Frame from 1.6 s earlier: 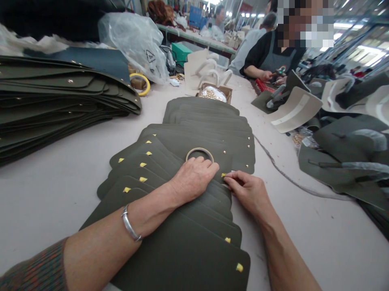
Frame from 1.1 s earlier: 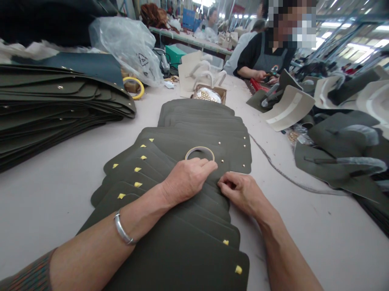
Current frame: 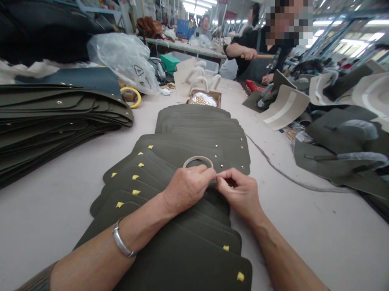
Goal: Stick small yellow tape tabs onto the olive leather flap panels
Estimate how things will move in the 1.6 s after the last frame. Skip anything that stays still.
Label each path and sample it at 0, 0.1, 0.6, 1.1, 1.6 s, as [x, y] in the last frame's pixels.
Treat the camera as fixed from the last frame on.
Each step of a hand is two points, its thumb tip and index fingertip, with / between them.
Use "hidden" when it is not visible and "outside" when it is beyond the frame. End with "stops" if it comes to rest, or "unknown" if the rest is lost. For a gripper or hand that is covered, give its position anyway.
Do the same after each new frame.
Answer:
right hand: [220, 179]/[218, 182] [220, 176]/[219, 180] [221, 167]/[221, 171] [222, 166]/[222, 169] [223, 164]/[225, 163]

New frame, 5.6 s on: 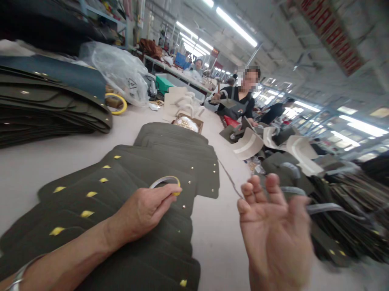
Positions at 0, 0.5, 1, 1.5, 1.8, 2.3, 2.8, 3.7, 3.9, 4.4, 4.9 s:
thin roll of yellow tape: [165, 188] [166, 190] [164, 192] [165, 191] [166, 189] [170, 196] [165, 190] [167, 189] [173, 187] [171, 191] [169, 189]
small yellow tape tab: hidden hidden hidden hidden hidden [193, 202] [184, 209] hidden hidden hidden hidden
left hand: [172, 199]/[180, 193] [173, 204]/[181, 186] [174, 207]/[184, 191] [177, 203]/[177, 206] [179, 202]/[177, 206] [183, 208]/[181, 213] [175, 205]/[177, 206] [177, 205]/[178, 207] [179, 202]/[182, 203] [182, 203]/[189, 187] [181, 202]/[180, 203]
right hand: [294, 206]/[269, 193] [187, 204]/[185, 197] [183, 206]/[178, 207] [187, 205]/[184, 208] [185, 200]/[186, 205] [192, 200]/[194, 203] [186, 208]/[186, 212] [185, 208]/[182, 211] [183, 208]/[182, 214] [191, 204]/[185, 199] [190, 204]/[186, 206]

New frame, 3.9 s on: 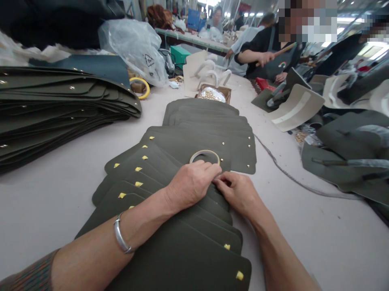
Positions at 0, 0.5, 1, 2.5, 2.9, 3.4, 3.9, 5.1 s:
thin roll of yellow tape: [205, 161] [204, 164] [202, 163] [193, 162] [194, 160] [201, 161] [200, 160] [196, 160]
small yellow tape tab: hidden hidden hidden [222, 167] [221, 173] [220, 181] stops
left hand: [213, 175]/[216, 176] [217, 176]/[223, 161] [215, 176]/[215, 176] [206, 173]/[207, 176] [210, 170]/[210, 172] [216, 173]/[224, 157] [213, 172]/[212, 173] [206, 174]/[208, 176]
right hand: [218, 181]/[216, 187] [226, 177]/[220, 172] [225, 178]/[221, 179] [224, 169]/[223, 171] [222, 170]/[220, 173] [224, 172]/[217, 167] [224, 174]/[219, 176] [227, 164]/[228, 165]

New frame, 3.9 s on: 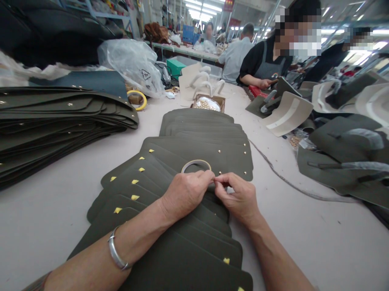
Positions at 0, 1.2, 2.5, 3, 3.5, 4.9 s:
thin roll of yellow tape: [196, 170] [193, 169] [198, 169] [199, 169] [200, 169] [189, 165]
small yellow tape tab: hidden [220, 172] hidden hidden hidden [215, 190]
left hand: [210, 181]/[209, 182] [204, 184]/[205, 185] [212, 180]/[216, 165] unknown
right hand: [221, 183]/[216, 186] [224, 172]/[225, 173] [218, 180]/[211, 177] [217, 182]/[211, 180] [219, 169]/[220, 172] [219, 161]/[218, 163]

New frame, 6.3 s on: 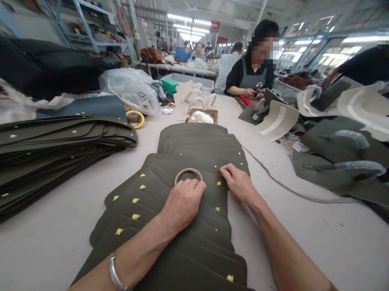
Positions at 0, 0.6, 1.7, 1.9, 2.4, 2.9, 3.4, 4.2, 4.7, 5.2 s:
left hand: [201, 191]/[201, 194] [200, 191]/[201, 194] [206, 192]/[210, 178] [204, 191]/[208, 189] [204, 190]/[204, 195] [200, 193]/[200, 195] [200, 192]/[201, 193] [206, 190]/[210, 180] [206, 191]/[208, 186] [204, 191]/[205, 195]
right hand: [224, 170]/[221, 173] [219, 195]/[215, 200] [214, 190]/[207, 193] [215, 189]/[210, 193] [217, 177]/[219, 180] [217, 177]/[216, 180] [219, 179]/[219, 181] [217, 185]/[213, 183] [214, 188]/[209, 191] [214, 177]/[216, 180]

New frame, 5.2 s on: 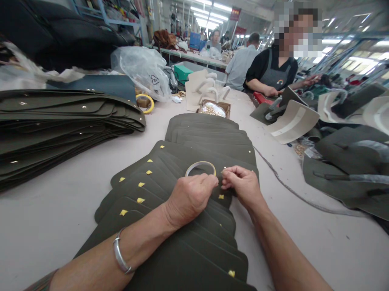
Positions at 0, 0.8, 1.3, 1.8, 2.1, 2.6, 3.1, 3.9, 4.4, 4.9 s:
thin roll of yellow tape: [201, 171] [196, 171] [194, 171] [192, 169] [189, 167] [183, 166] [166, 160] [35, 156] outside outside
bunch of olive leather flap panels with yellow tabs: [171, 226] [171, 226] [171, 226] [171, 226] [172, 222] [170, 229] [164, 252] [202, 281] outside hidden
left hand: [213, 184]/[211, 188] [206, 186]/[208, 188] [206, 185]/[208, 188] [205, 183]/[207, 185] [204, 180]/[207, 181] [204, 177]/[208, 174] [197, 168]/[204, 164] [68, 154]/[63, 130] outside/[94, 252] unknown
right hand: [223, 171]/[224, 175] [227, 168]/[228, 165] [224, 167]/[222, 170] [230, 166]/[223, 162] [220, 160]/[214, 157] [206, 164]/[204, 165] [183, 257]/[185, 199] [208, 244]/[194, 190] [227, 287]/[193, 222] outside/[208, 268]

